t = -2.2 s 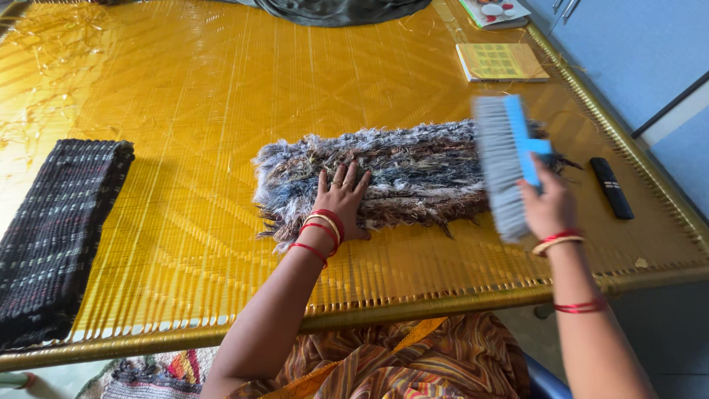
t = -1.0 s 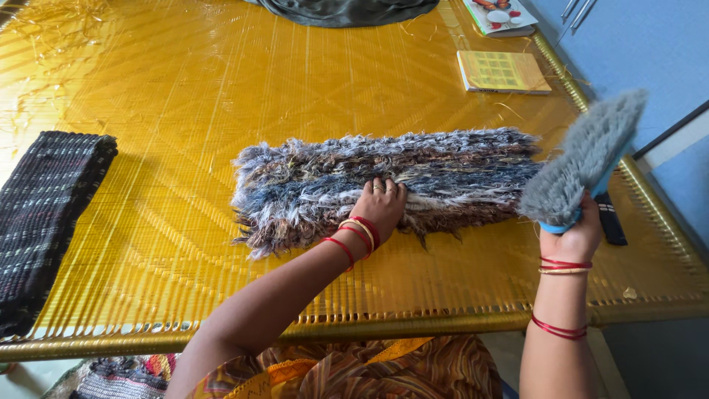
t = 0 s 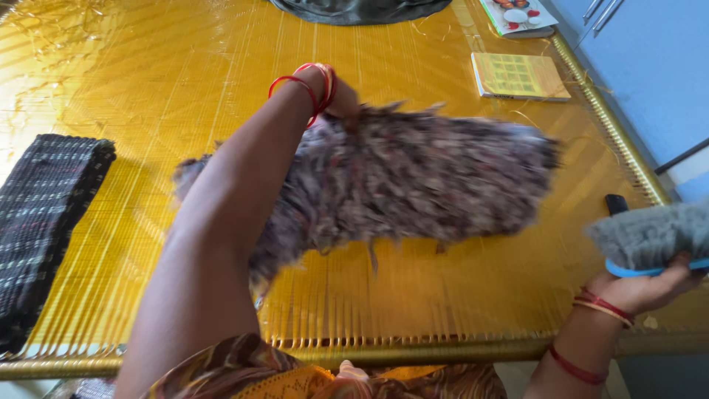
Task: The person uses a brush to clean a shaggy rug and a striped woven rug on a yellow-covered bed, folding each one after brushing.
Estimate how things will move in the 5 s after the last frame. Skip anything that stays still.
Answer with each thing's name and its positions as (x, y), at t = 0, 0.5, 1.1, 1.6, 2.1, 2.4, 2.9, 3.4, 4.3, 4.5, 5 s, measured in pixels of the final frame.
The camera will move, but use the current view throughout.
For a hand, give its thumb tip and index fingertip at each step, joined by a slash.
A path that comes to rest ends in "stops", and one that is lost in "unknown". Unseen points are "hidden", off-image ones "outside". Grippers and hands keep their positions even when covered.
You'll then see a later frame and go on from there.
blue brush with grey bristles: (659, 238) (594, 216) (287, 159) (369, 159) (317, 154) (308, 164) (474, 154) (227, 174) (268, 153) (242, 149) (505, 152)
grey shaggy rug: (371, 186) (350, 171) (330, 174) stops
left hand: (353, 134)/(342, 122) (351, 170)/(345, 144) (250, 167)/(227, 136) (254, 184)/(226, 144) (287, 179)/(271, 145) (285, 184)/(268, 154) (284, 177)/(264, 149) (227, 160)/(219, 142) (225, 160)/(209, 134) (247, 179)/(221, 142) (260, 180)/(242, 138)
right hand: (682, 258)/(693, 235) (614, 234)/(612, 199) (308, 142)/(315, 119) (375, 155)/(397, 117) (334, 150)/(345, 106) (320, 160)/(331, 116) (480, 152)/(515, 115) (245, 180)/(263, 132) (282, 148)/(298, 106) (251, 145)/(270, 104) (504, 145)/(543, 117)

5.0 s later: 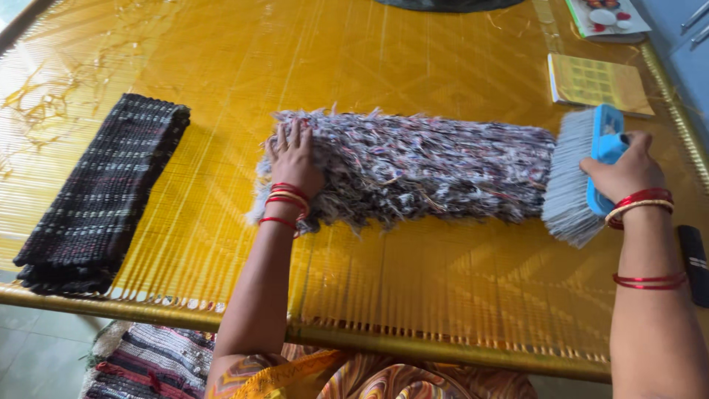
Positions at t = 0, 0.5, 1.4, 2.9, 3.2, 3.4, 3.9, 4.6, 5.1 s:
blue brush with grey bristles: (587, 172) (551, 173) (643, 234) stops
grey shaggy rug: (412, 168) (412, 168) (424, 169) (310, 127) (112, 60) (67, 105) (87, 127) (92, 163) (92, 163)
multicolored striped woven rug: (153, 366) (153, 366) (153, 366) (153, 366) (153, 366) (153, 366) (153, 366) (153, 366) outside
left hand: (322, 171)/(311, 127) (433, 193)/(422, 151) (380, 182)/(385, 157) (235, 145)/(239, 119) outside (41, 184)/(13, 155) (116, 226)/(63, 198) (163, 378)/(153, 377) (201, 321)/(184, 329)
right hand: (583, 163)/(633, 137) (554, 174)/(588, 148) (564, 195)/(576, 173) (357, 100)/(351, 70) (267, 29)/(264, 15) (214, 34)/(212, 24) (225, 105)/(197, 77) (260, 207)/(259, 175) (266, 204)/(266, 169)

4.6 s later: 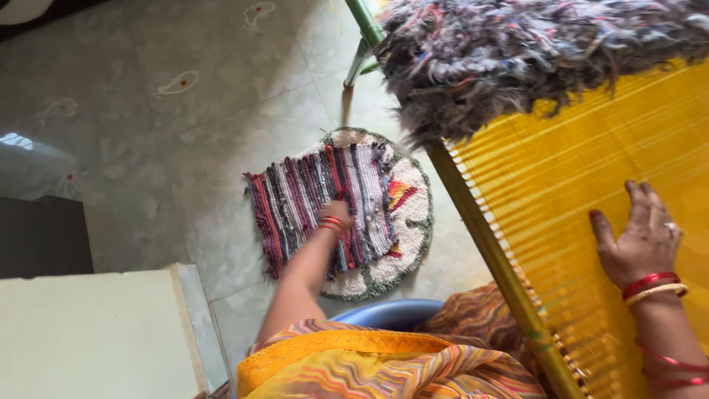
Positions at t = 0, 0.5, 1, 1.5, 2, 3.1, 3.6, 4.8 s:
multicolored striped woven rug: (321, 211) (320, 214) (282, 199) outside outside outside outside outside
left hand: (346, 214)/(341, 206) (395, 206)/(380, 198) (273, 155)/(256, 145) outside (682, 328)/(684, 325) (705, 237)/(697, 221) outside outside
right hand: (594, 214)/(633, 185) (607, 218)/(649, 186) (587, 213)/(631, 184) (660, 249)/(705, 226) outside outside outside outside

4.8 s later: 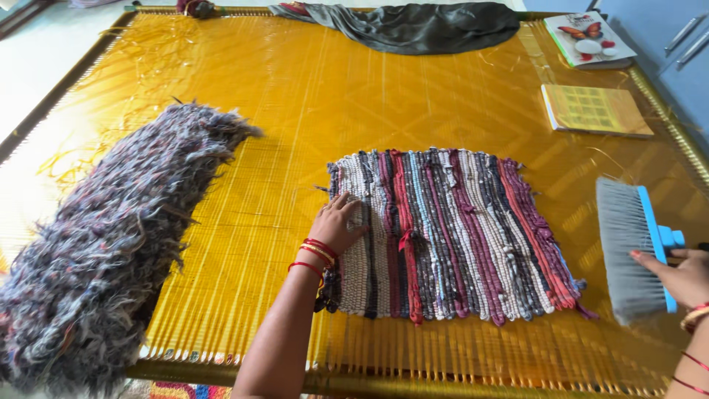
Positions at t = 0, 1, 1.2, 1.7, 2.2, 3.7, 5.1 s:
blue brush with grey bristles: (636, 248) (414, 232) (424, 230) (441, 213) (443, 217) (470, 193) (389, 240)
left hand: (365, 230)/(358, 201) (373, 230)/(358, 194) (373, 228)/(362, 193) (374, 225)/(359, 187) (395, 216)/(383, 180) (371, 202)/(342, 159) (347, 187)/(348, 162)
right hand: (631, 251)/(645, 260) (421, 243)/(428, 228) (434, 238)/(438, 233) (452, 225)/(450, 217) (451, 221)/(457, 207) (474, 204)/(498, 163) (406, 264)/(402, 207)

